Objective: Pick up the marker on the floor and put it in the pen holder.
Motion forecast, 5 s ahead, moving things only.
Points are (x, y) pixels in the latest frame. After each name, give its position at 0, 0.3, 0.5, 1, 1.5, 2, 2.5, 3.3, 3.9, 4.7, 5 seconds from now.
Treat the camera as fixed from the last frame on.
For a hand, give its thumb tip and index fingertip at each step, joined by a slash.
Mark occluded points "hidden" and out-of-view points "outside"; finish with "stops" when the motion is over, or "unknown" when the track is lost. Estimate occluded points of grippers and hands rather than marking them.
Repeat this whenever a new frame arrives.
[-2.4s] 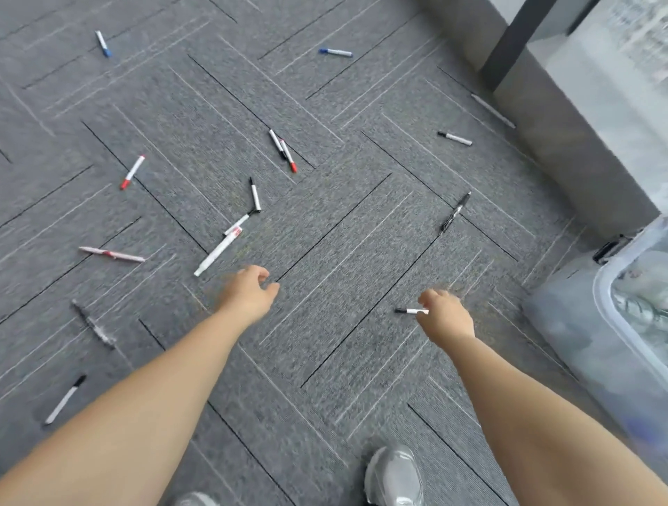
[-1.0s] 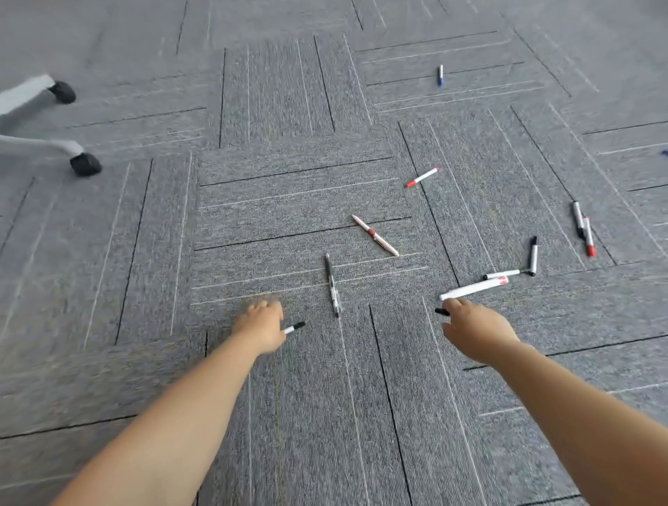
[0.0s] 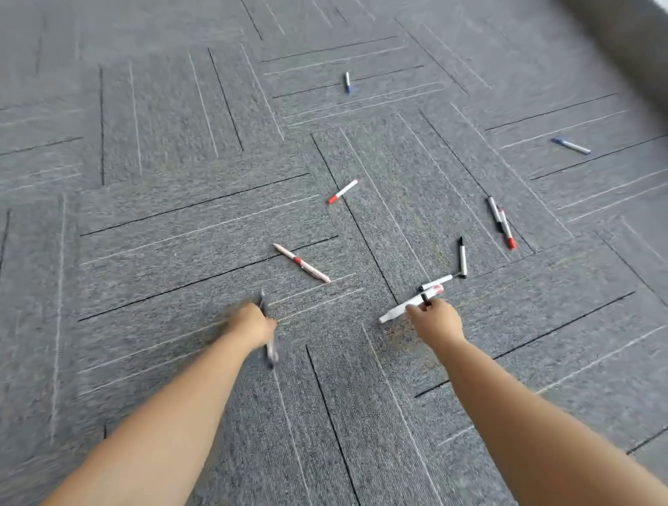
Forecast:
thick white marker with red logo: (410, 305) (408, 301) (412, 308) (435, 256) (433, 239) (466, 249) (615, 258) outside outside (607, 256) (601, 244)
gray clear pen: (268, 329) (282, 287) (291, 268) (299, 247) (311, 250) (354, 245) (490, 228) outside (564, 228) (515, 212) (518, 199)
white pen with red band: (302, 263) (302, 263) (302, 263) (303, 262) (313, 265) (350, 260) (462, 260) outside (567, 232) (519, 217) (496, 192)
white marker with black end: (437, 282) (437, 282) (437, 282) (437, 282) (424, 255) (460, 256) hidden hidden hidden hidden hidden
black click pen: outside outside outside outside outside outside outside outside outside (602, 239) (597, 226)
white marker with black cap: (495, 213) (495, 213) (495, 213) (495, 213) (495, 213) (495, 213) (495, 213) (495, 213) (495, 213) (495, 213) (508, 206)
left hand: (271, 318)/(253, 325) (288, 282)/(274, 287) (298, 270)/(285, 271) (313, 258)/(292, 268) (317, 265)/(305, 267) (356, 259)/(345, 260) (502, 237)/(479, 248) outside (575, 252)/(553, 249) (519, 230)/(508, 231) (506, 207)/(491, 210)
right hand: (410, 305)/(418, 313) (402, 291)/(413, 310) (405, 298)/(410, 310) (422, 263)/(426, 271) (420, 251)/(429, 259) (458, 262)/(467, 267) (611, 273)/(621, 282) outside outside (599, 263)/(607, 266) (592, 250)/(599, 253)

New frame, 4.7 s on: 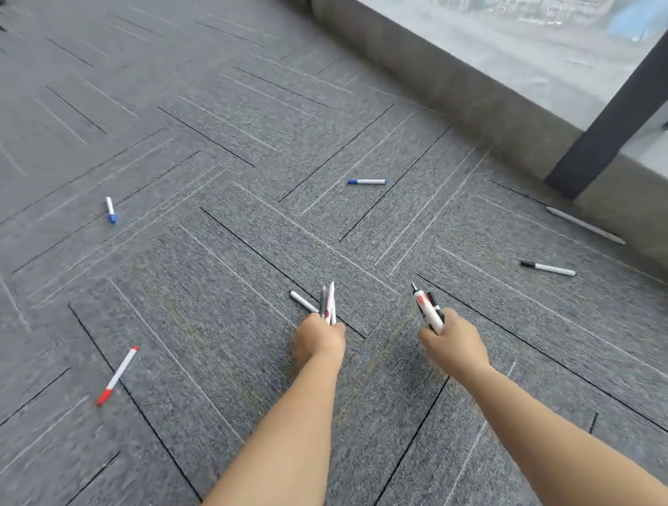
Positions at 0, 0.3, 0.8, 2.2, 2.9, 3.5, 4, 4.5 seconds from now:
thick white marker with red logo: (429, 312) (417, 301) (427, 299) (534, 246) (540, 213) (375, 175) (351, 180) (262, 222)
gray clear pen: (324, 303) (319, 287) (311, 262) hidden hidden hidden hidden hidden
white pen with red band: (331, 305) (295, 289) (317, 261) hidden hidden hidden hidden hidden
black click pen: (417, 293) (406, 282) (417, 278) (525, 240) hidden hidden hidden hidden
white marker with red cap: hidden hidden hidden (463, 201) (430, 193) (306, 213) (257, 257) (149, 314)
white marker with black cap: (306, 304) (314, 294) (327, 277) hidden hidden hidden hidden hidden
slim silver pen: (586, 225) (586, 225) (586, 225) (586, 225) (553, 208) hidden hidden hidden
left hand: (337, 321)/(328, 326) (311, 303)/(302, 308) (332, 273)/(325, 280) (473, 211)/(463, 217) (439, 202)/(427, 207) (317, 219)/(306, 225) (269, 263)/(258, 269) (169, 329)/(161, 337)
right hand: (422, 329)/(431, 328) (409, 317)/(418, 316) (417, 314)/(427, 311) (553, 256)/(549, 250) (553, 218)/(561, 214) (382, 181)/(382, 180) (362, 185)/(365, 181) (274, 234)/(276, 225)

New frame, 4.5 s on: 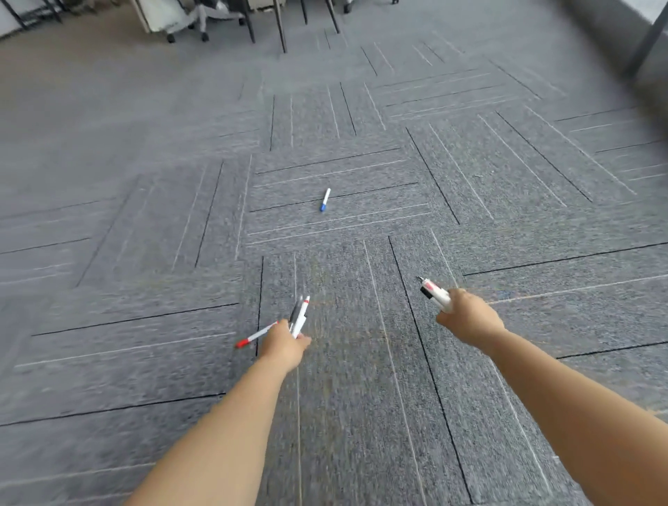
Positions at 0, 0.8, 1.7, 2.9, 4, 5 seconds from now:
thick white marker with red logo: (437, 294) (349, 296) (345, 170) (209, 104) hidden hidden
slim white marker with red cap: (259, 334) (269, 305) (274, 169) (121, 104) hidden hidden
white marker with blue cap: (326, 199) (326, 199) (326, 199) (192, 111) hidden hidden
left hand: (308, 336)/(299, 338) (261, 319)/(255, 316) (278, 181)/(274, 187) (138, 102)/(145, 124) unknown
right hand: (441, 314)/(449, 305) (341, 313)/(350, 305) (333, 178)/(339, 180) (182, 94)/(194, 104) unknown

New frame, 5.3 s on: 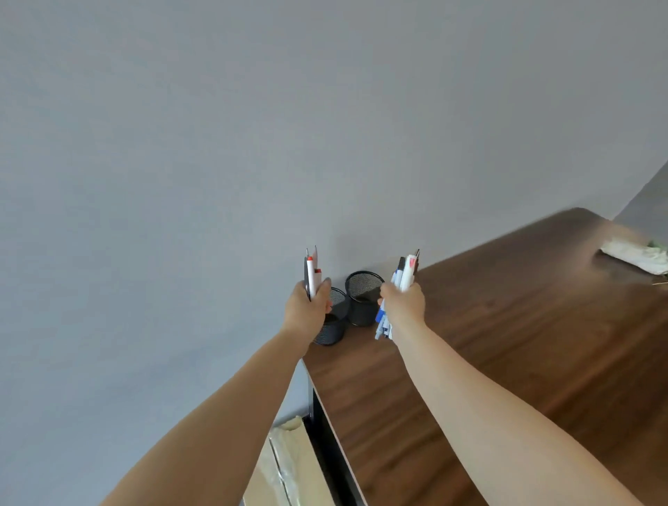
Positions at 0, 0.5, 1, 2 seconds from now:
thick white marker with red logo: (407, 279) (380, 257) (377, 260) (366, 287)
slim white marker with red cap: (311, 278) (323, 281) (328, 277) hidden
left hand: (328, 278)/(325, 289) (338, 275)/(334, 269) (340, 275)/(335, 270) (332, 285)/(314, 271)
right hand: (388, 287)/(392, 284) (360, 260)/(364, 254) (356, 263)/(361, 259) (381, 254)/(372, 259)

